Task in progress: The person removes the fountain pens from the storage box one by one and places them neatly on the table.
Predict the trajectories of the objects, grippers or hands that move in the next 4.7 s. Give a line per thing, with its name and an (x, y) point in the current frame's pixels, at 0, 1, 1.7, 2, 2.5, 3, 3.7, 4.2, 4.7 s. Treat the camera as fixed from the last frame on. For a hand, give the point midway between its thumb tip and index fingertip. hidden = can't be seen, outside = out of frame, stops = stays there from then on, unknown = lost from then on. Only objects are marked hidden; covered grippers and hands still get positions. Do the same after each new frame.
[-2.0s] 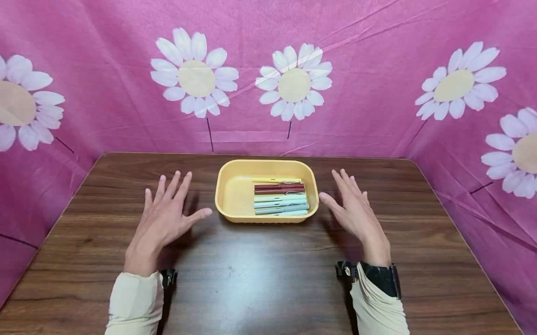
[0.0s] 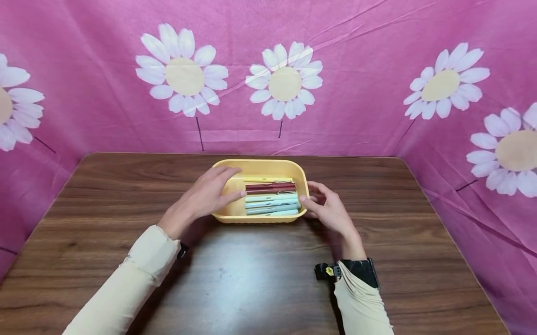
yellow fountain pen: (268, 180) (268, 180) (268, 180) (266, 181) (266, 179) (266, 178) (262, 174) (260, 169) (258, 166)
left hand: (248, 182) (257, 177) (260, 177) (253, 185) (254, 183) (256, 178) (249, 174) (245, 170) (238, 166)

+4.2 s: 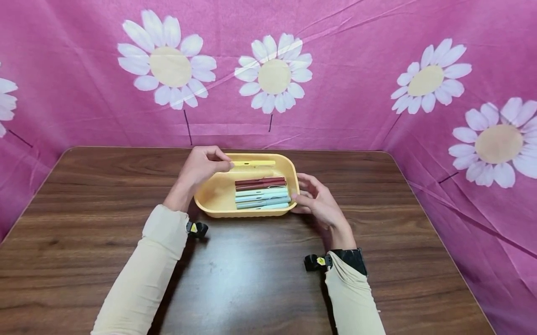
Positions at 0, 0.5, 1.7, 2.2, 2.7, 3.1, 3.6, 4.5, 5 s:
yellow fountain pen: (250, 164) (249, 161) (210, 155) (191, 160) (166, 166) (156, 173) (156, 179) stops
left hand: (235, 165) (228, 161) (184, 155) (163, 159) (135, 164) (124, 170) (124, 176) (132, 178) (131, 176)

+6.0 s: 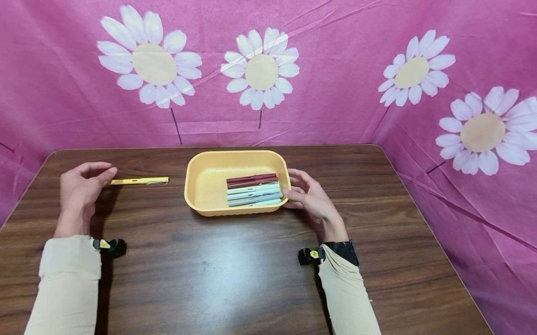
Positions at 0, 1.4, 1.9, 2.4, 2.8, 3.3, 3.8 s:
left hand: (115, 166) (166, 156) (178, 157) (198, 163) (209, 166) (223, 174) (232, 172)

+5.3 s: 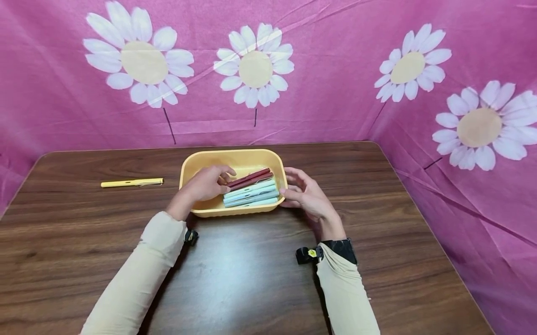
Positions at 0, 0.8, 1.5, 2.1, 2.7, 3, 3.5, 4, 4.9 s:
dark red fountain pen: (248, 177) (246, 177) (244, 173) (238, 168) (230, 161) (225, 161) (206, 162) (188, 166) (149, 174)
left hand: (237, 184) (235, 183) (233, 176) (226, 168) (211, 161) (205, 163) (183, 162) (164, 164) (118, 174)

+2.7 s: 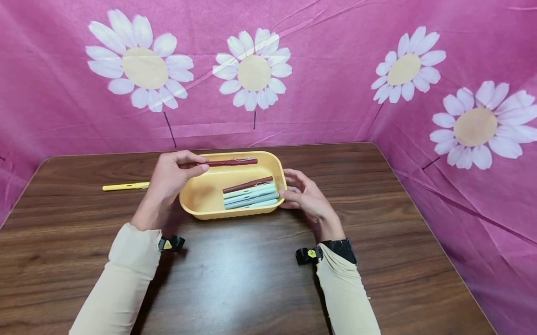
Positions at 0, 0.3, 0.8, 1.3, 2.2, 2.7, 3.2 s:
dark red fountain pen: (230, 163) (224, 163) (205, 164) (188, 168) (150, 176) (132, 186) (133, 194)
left hand: (211, 163) (204, 165) (183, 164) (164, 167) (119, 177) (100, 186) (100, 196)

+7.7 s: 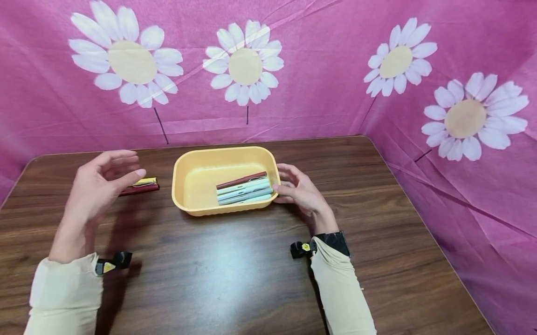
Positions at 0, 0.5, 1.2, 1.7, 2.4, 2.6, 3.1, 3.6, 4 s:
left hand: (142, 163) (183, 166) (218, 177) (233, 178) (238, 178) (238, 182) (233, 186) (233, 187) (233, 181)

